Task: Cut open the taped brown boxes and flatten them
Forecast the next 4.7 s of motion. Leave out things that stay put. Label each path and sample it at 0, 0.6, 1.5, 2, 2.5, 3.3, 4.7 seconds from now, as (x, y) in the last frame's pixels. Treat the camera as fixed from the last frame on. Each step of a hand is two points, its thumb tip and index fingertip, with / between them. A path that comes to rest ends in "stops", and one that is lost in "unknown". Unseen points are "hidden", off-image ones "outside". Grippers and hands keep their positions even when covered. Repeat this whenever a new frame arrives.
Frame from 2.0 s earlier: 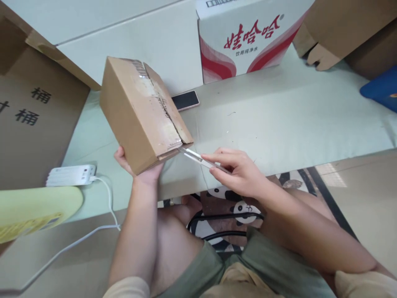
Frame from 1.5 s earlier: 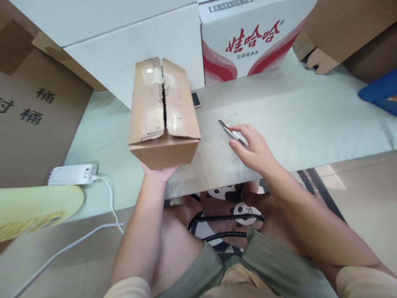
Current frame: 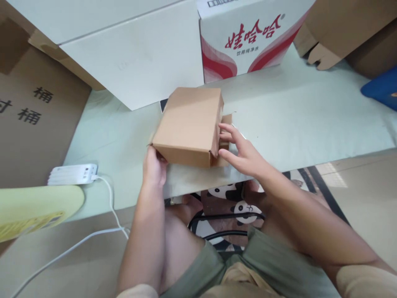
brown cardboard box: (189, 126) (195, 124) (199, 138) (195, 148) (185, 147) (177, 121) outside
left hand: (156, 139)/(161, 141) (159, 146)/(163, 140) (172, 146)/(158, 133) unknown
right hand: (216, 153)/(214, 127) (215, 157)/(223, 116) (242, 127)/(235, 130) (237, 134)/(234, 136) (247, 122)/(240, 123) (228, 132)/(233, 134) unknown

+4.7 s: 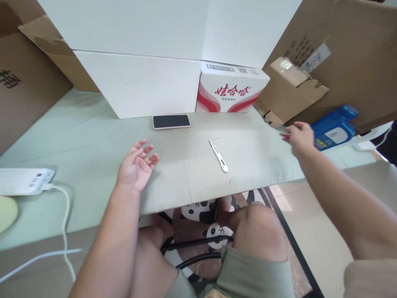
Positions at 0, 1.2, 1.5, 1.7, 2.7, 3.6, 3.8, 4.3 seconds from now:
white utility knife: (219, 156) (209, 159) (204, 163) (202, 162) (55, 93) (51, 71) (56, 96) (223, 168)
brown cardboard box: (62, 56) (62, 56) (62, 56) (62, 56) (62, 56) (53, 73) (32, 100) (147, 155)
left hand: (144, 149)/(142, 143) (148, 159)/(138, 150) (145, 157)/(137, 152) (143, 155)/(136, 150) (89, 151)/(93, 149) (78, 157)/(80, 157) (51, 169)/(50, 168) (64, 148)/(95, 137)

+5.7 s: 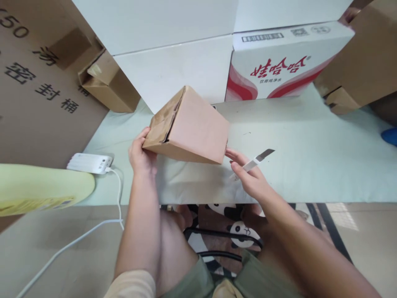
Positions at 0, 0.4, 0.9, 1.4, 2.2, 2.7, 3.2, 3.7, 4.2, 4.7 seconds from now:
white utility knife: (253, 163) (270, 171) (294, 171) (257, 138) (246, 153) (236, 172) (236, 169) (243, 162) (241, 158) hidden
brown cardboard box: (187, 126) (204, 128) (202, 147) (200, 150) (195, 150) (191, 135) (183, 129) (184, 126) (184, 123) (214, 145)
left hand: (145, 135)/(151, 131) (168, 148)/(188, 150) unknown
right hand: (231, 161)/(222, 150) (236, 172)/(223, 149) (257, 167)/(237, 169) (258, 151)/(246, 143) (252, 162)/(237, 149) (241, 177)/(228, 174) (243, 177)/(231, 175) (250, 170)/(236, 165) (242, 161)/(240, 147) (234, 166)/(234, 142)

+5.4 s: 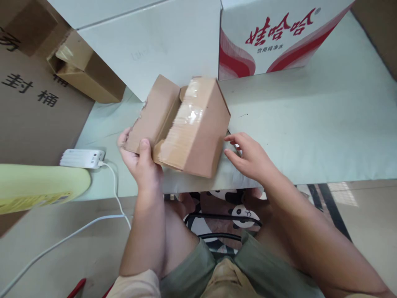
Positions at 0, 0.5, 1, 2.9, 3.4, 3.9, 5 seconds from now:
brown cardboard box: (180, 126) (188, 118) (203, 118) hidden (217, 206) (212, 175) (201, 100)
left hand: (145, 142)/(129, 131) (151, 137)/(159, 136) (166, 147)/(166, 142) unknown
right hand: (225, 151)/(222, 143) (219, 157)/(214, 135) (223, 147)/(227, 133) unknown

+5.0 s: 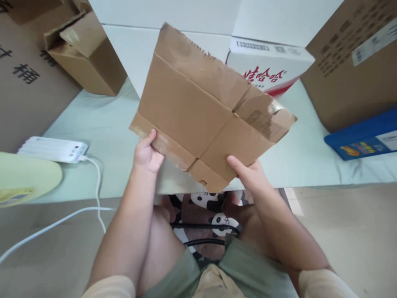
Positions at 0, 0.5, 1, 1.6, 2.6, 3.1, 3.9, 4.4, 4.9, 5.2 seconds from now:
brown cardboard box: (208, 112) (266, 102) (311, 95) stops
brown cardboard box: (87, 56) (87, 56) (87, 56) (87, 56) (87, 56) (87, 56) (91, 66) (96, 71) (193, 138) (184, 141)
left hand: (157, 128)/(156, 127) (167, 128)/(168, 127) (177, 127)/(178, 129) (161, 135)/(155, 135) (131, 127)/(130, 131) (113, 129)/(113, 132) (105, 132)/(104, 135) (101, 134)/(95, 137) (99, 121)/(102, 115) (146, 120)/(145, 116)

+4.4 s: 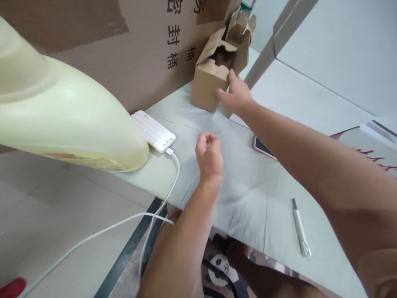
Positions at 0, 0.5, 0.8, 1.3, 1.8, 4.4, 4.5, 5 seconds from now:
brown cardboard box: (214, 74) (281, 183) (266, 181) (262, 180) (261, 182) (302, 198) (273, 191) (268, 191)
left hand: (217, 142)/(212, 143) (253, 143)/(244, 133) (285, 161)/(264, 146) (281, 159)/(272, 157) (288, 173)/(282, 165) (270, 193)/(260, 189) (272, 187)/(261, 181) (305, 196)/(294, 172)
right hand: (218, 92)/(227, 71) (325, 210)/(330, 189) (329, 220)/(359, 197) (340, 248)/(337, 223) (345, 259)/(340, 231) (394, 258)/(354, 223) (385, 253)/(349, 223) (337, 225)/(323, 214)

